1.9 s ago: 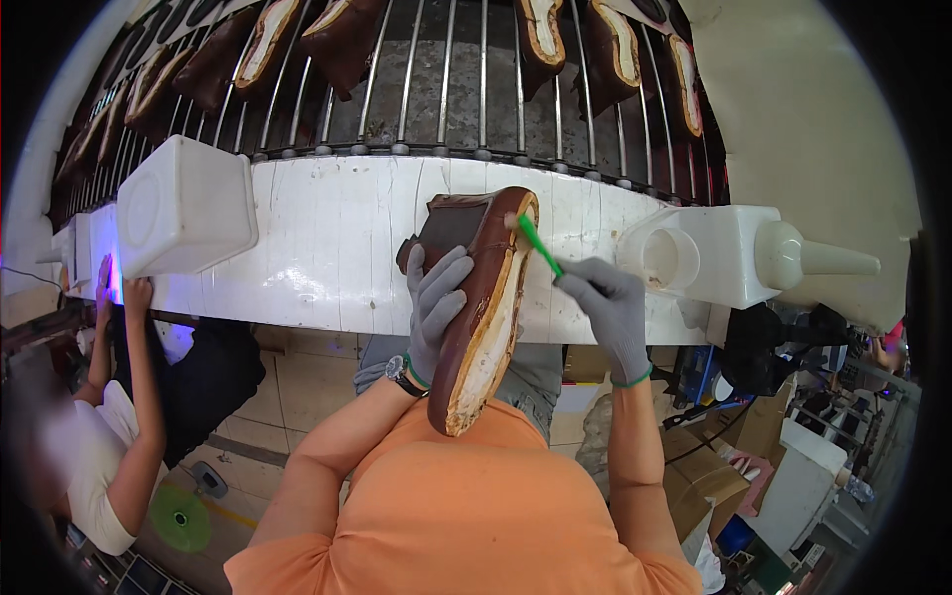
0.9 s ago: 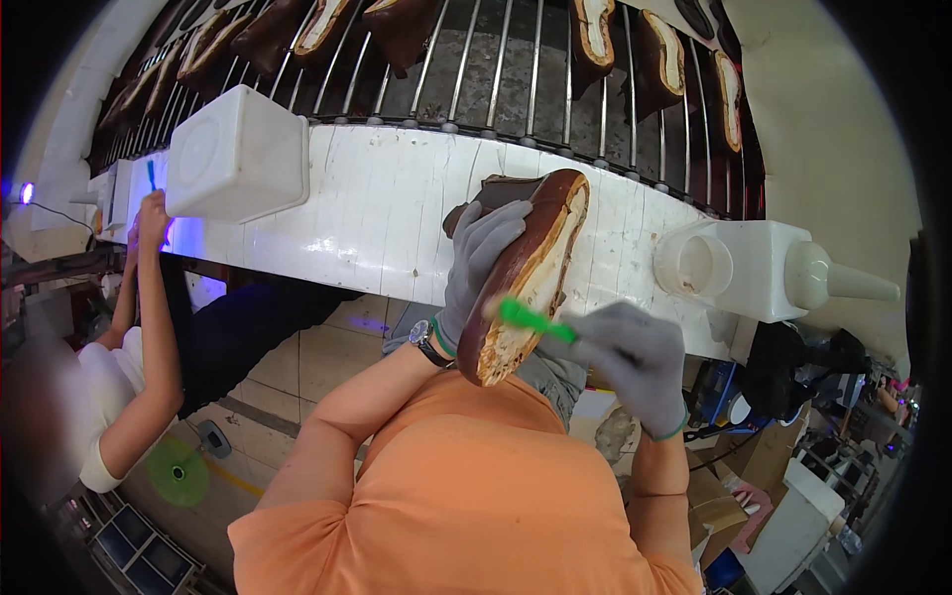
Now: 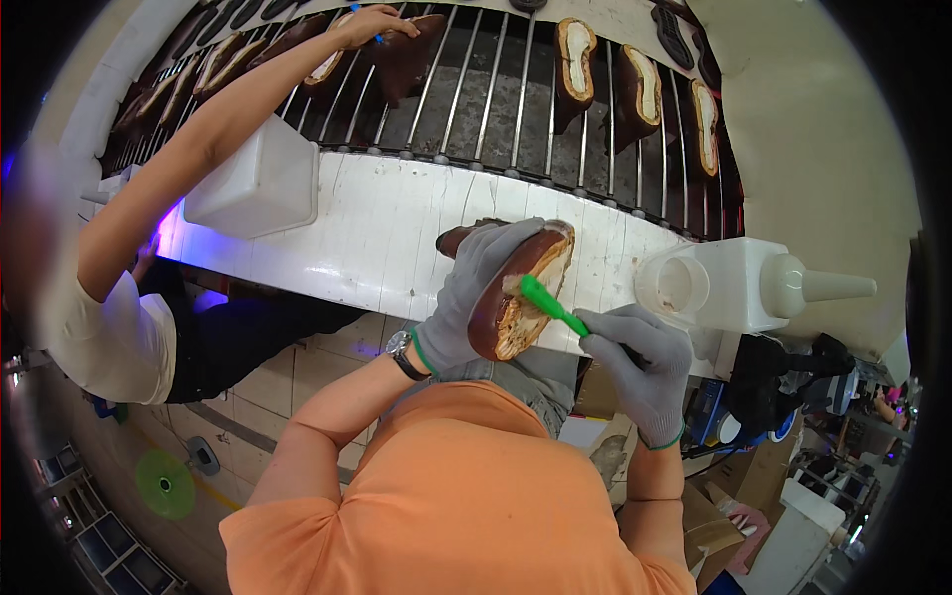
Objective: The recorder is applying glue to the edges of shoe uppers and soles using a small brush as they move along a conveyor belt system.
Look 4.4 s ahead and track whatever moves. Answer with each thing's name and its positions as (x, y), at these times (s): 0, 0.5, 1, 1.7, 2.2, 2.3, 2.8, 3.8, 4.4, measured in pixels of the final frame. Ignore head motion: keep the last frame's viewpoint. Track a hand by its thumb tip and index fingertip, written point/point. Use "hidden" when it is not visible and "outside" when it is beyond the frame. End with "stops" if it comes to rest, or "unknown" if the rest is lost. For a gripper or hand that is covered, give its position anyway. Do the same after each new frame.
green glue brush: (550, 305) (563, 293) (638, 230) (691, 286) (669, 297) (677, 304) (622, 296) (629, 219) (605, 321)
brown leather boot: (521, 289) (534, 286) (541, 260) (496, 232) (463, 266) (467, 271) (556, 299) (558, 301) (549, 300)
left hand: (544, 305)/(535, 230) (534, 356)/(563, 260) (517, 325)/(554, 262) (474, 284)/(497, 218) (433, 235)/(478, 237) (439, 244)/(483, 247) (545, 245)/(559, 242) (570, 284)/(567, 229) (557, 262)/(562, 230)
right hand: (588, 343)/(582, 312) (605, 323)/(605, 288) (652, 287)/(657, 256) (701, 326)/(706, 315) (677, 328)/(675, 323) (680, 333)/(669, 328) (649, 331)/(647, 302) (666, 263)/(658, 230) (644, 339)/(632, 312)

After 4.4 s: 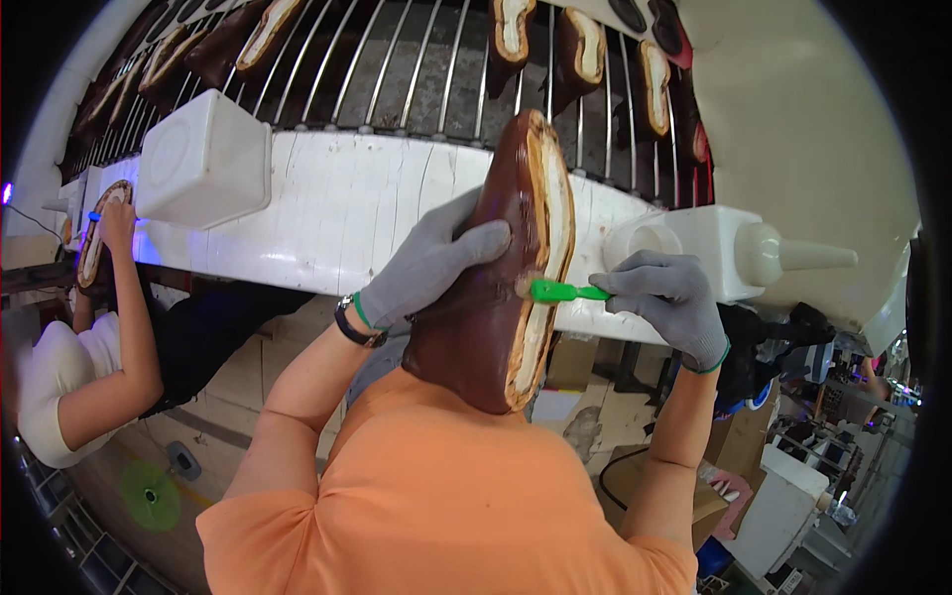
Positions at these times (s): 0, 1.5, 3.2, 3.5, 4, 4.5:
green glue brush: (565, 292) (558, 336) (618, 277) (583, 272) stops
brown leather boot: (503, 271) (494, 336) (420, 222) (393, 199) (341, 131) (372, 26)
left hand: (507, 228)/(515, 196) (555, 292)/(574, 286) (419, 173)/(429, 160) (388, 257)/(351, 170) (329, 177)/(336, 143) (366, 28)/(312, 11)
right hand: (610, 310)/(595, 281) (601, 333)/(579, 303) (595, 290)/(584, 291) (574, 295)/(553, 289) stops

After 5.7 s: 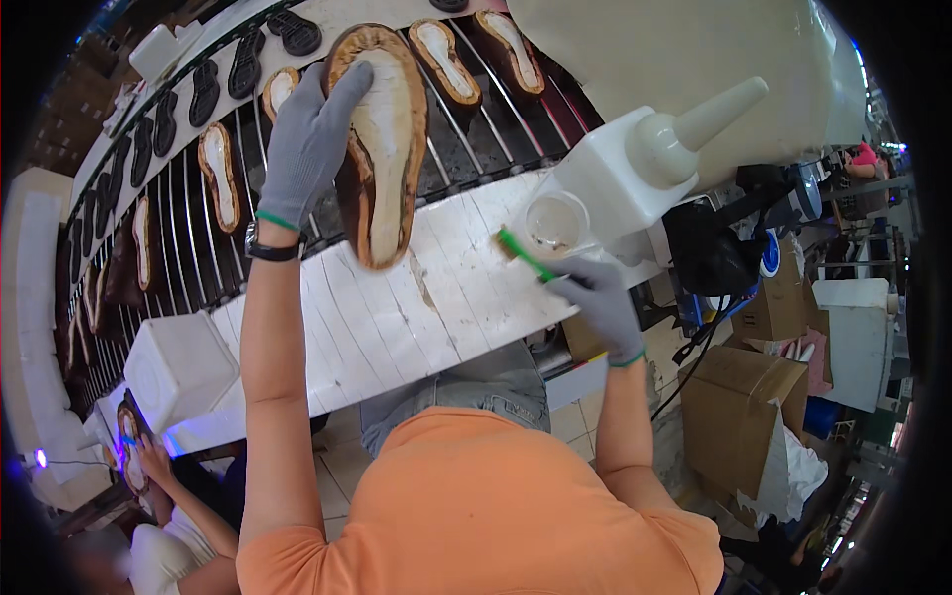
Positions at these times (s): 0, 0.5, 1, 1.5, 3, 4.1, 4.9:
green glue brush: (525, 256) (559, 235) (576, 240) (442, 380) (457, 385) (437, 296) (567, 235)
brown leather boot: (378, 146) (389, 282) (346, 334) (433, 341) (443, 341) (449, 270) (412, 281)
left hand: (359, 83)/(353, 84) (403, 254)/(374, 253) (376, 334)/(346, 300) (439, 348)/(390, 336) (436, 341)/(395, 327) (416, 352)/(454, 282) (354, 266)/(398, 248)
right hand: (553, 288)/(545, 272) (579, 257)/(587, 250) (586, 254)/(569, 244) (480, 379)/(464, 356) (492, 388)/(477, 367) (511, 278)/(483, 260) (592, 260)/(598, 253)

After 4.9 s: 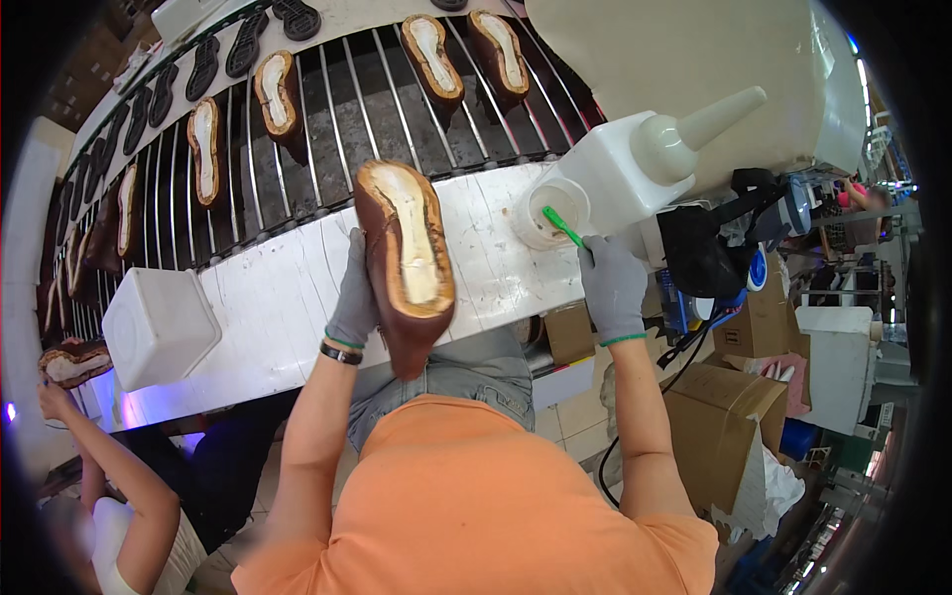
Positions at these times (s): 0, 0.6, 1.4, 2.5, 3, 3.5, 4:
green glue brush: (562, 226) (553, 224) (469, 221) (513, 348) (519, 343) (510, 339) (488, 306)
brown leather boot: (405, 259) (435, 299) (430, 297) (424, 298) (421, 297) (450, 341) (448, 363)
left hand: (350, 234)/(395, 223) (394, 263)/(420, 257) (417, 288)/(408, 234) (411, 283)/(407, 238) (393, 255)/(406, 235) (432, 267)/(468, 274) (540, 369)/(523, 328)
right hand: (585, 252)/(591, 246) (571, 256)/(556, 248) (514, 238)/(497, 213) (547, 304)/(521, 287) (557, 327)/(532, 304) (543, 321)/(518, 298) (521, 292)/(491, 274)

